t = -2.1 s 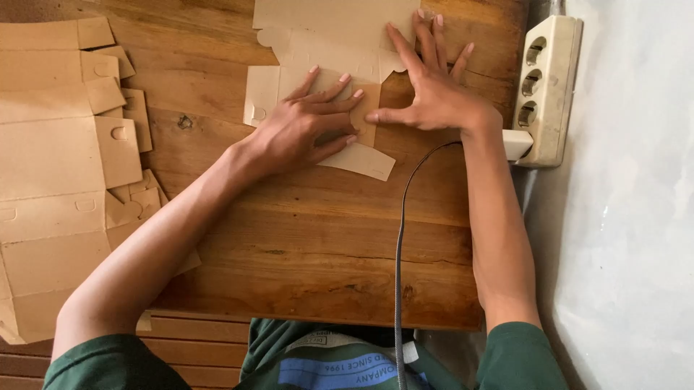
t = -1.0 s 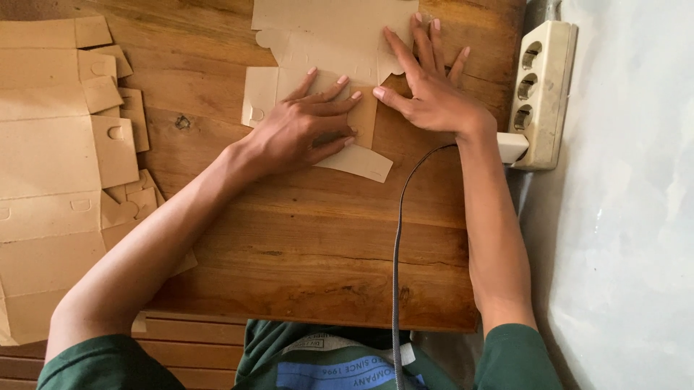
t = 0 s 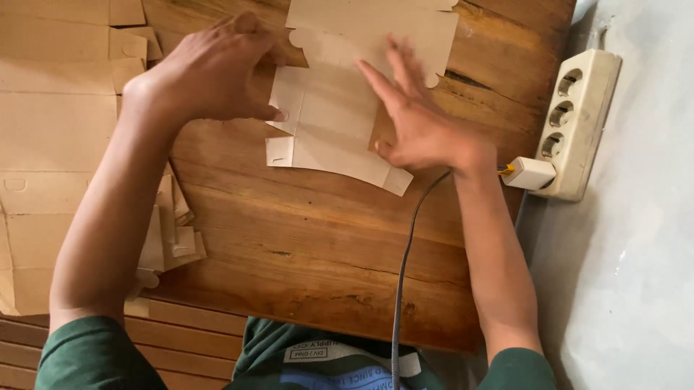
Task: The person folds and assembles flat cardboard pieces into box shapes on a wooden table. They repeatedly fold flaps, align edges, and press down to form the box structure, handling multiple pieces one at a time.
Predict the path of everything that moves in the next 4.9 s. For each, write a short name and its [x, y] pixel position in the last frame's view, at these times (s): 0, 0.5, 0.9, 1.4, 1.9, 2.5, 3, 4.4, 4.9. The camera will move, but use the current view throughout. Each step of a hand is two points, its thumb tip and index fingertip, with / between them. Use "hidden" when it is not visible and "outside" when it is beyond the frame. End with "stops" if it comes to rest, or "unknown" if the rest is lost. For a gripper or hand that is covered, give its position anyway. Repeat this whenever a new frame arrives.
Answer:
left hand: [278, 122]/[276, 66] [300, 85]/[292, 68] [309, 103]/[318, 73] [312, 116]/[316, 79] [318, 133]/[339, 51] [324, 92]/[339, 51] [319, 125]/[340, 52] [320, 105]/[330, 27] [316, 142]/[332, 28]
right hand: [383, 156]/[358, 57] [346, 121]/[346, 66] [336, 110]/[344, 61] [336, 118]/[331, 99] [345, 127]/[332, 95] stops

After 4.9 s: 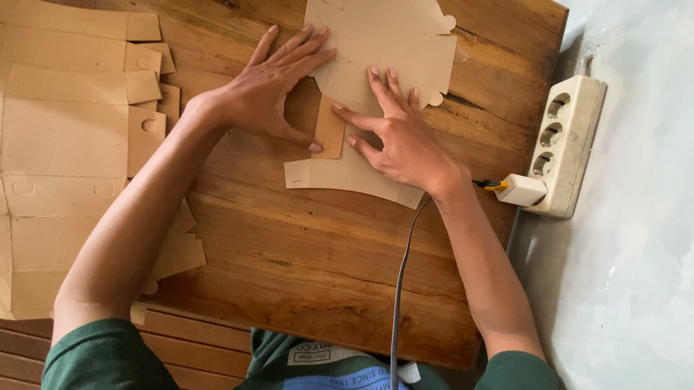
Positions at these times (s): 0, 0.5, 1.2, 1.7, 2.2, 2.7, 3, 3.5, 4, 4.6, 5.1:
left hand: [318, 154]/[337, 50] [323, 117]/[334, 52] [322, 100]/[334, 50] [320, 136]/[334, 53] [318, 148]/[336, 53] [325, 103]/[330, 41] [323, 94]/[328, 41] [322, 134]/[333, 50] [322, 137]/[334, 51] [325, 96]/[329, 48] [323, 135]/[334, 50]

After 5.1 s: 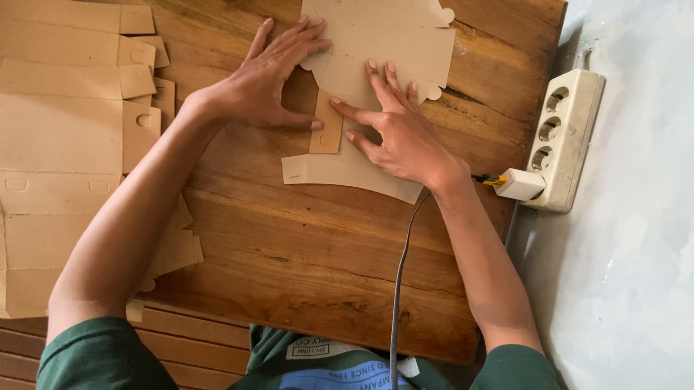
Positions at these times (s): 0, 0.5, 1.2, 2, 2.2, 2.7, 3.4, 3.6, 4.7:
left hand: [320, 130]/[331, 43] [319, 129]/[331, 44] [324, 86]/[330, 40] [321, 122]/[330, 46] [321, 111]/[330, 43] [324, 111]/[330, 43] [320, 122]/[331, 45] [320, 110]/[331, 44] [321, 127]/[333, 45]

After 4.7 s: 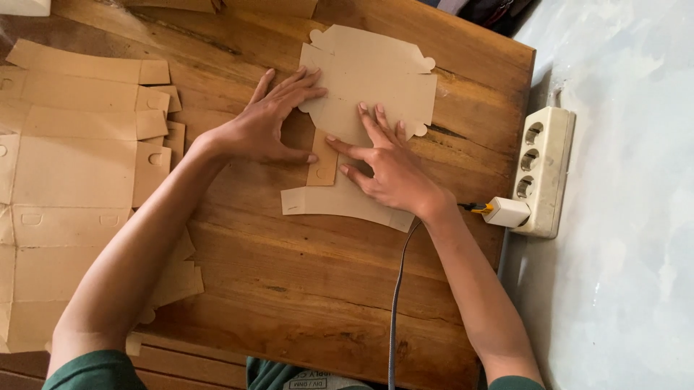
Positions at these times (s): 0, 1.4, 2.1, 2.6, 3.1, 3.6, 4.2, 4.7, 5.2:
die-cut brown cardboard box blank: [358, 122] [366, 124] [364, 125] [367, 136] [399, 107] [367, 117] [341, 156] [332, 165] [332, 163]
left hand: [316, 162]/[327, 91] [317, 176]/[335, 95] [319, 158]/[334, 100] [304, 170]/[316, 164] [336, 122]/[321, 108] [295, 63]/[276, 48] [302, 101]/[306, 95] [352, 178]/[362, 111] [364, 184]/[368, 115]
right hand: [342, 170]/[328, 142] [402, 339]/[438, 374] [411, 360]/[457, 385] [419, 346]/outside outside [532, 120]/[567, 104] [407, 97]/[406, 95] [400, 106]/[402, 100] [396, 110]/[389, 89]

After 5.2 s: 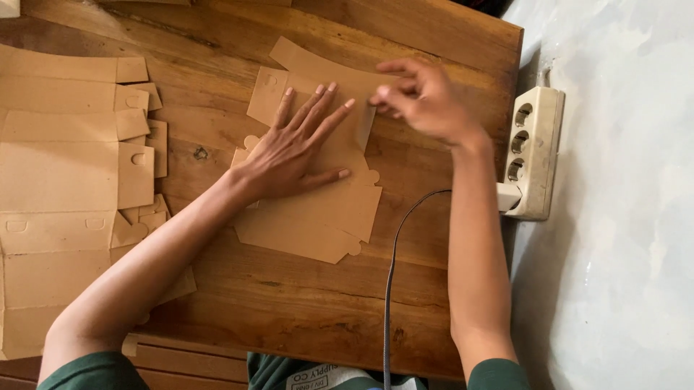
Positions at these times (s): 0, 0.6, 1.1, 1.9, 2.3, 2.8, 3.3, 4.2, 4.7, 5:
left hand: [351, 173]/[352, 102] [349, 174]/[359, 120] [349, 173]/[358, 119] [350, 174]/[359, 119] [349, 174]/[358, 119] [349, 173]/[359, 120] [353, 174]/[357, 120] [355, 176]/[361, 111] stops
right hand: [379, 96]/[372, 75] [382, 101]/[395, 35] [376, 104]/[391, 35] [359, 153]/[368, 43] [366, 133]/[390, 29] [370, 103]/[415, 13] [364, 137]/[386, 34] [368, 117]/[400, 25] [371, 103]/[403, 26] [372, 111]/[403, 27]

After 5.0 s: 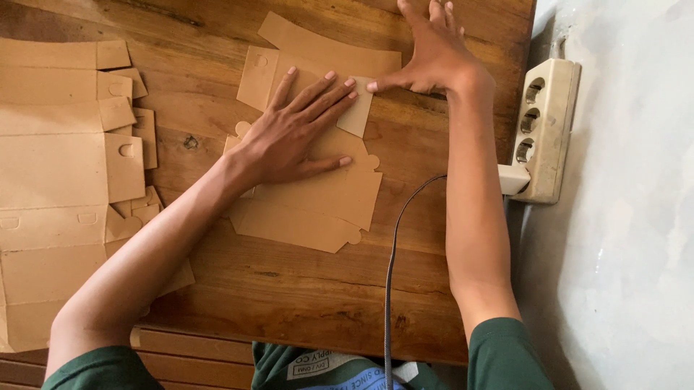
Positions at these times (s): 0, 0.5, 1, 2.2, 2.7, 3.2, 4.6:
right hand: [370, 91]/outside [363, 115]/[388, 6] [359, 131]/[375, 13] [372, 89]/[399, 2] [364, 112]/[378, 9] [355, 132]/[357, 19] [427, 29]/[395, 26]

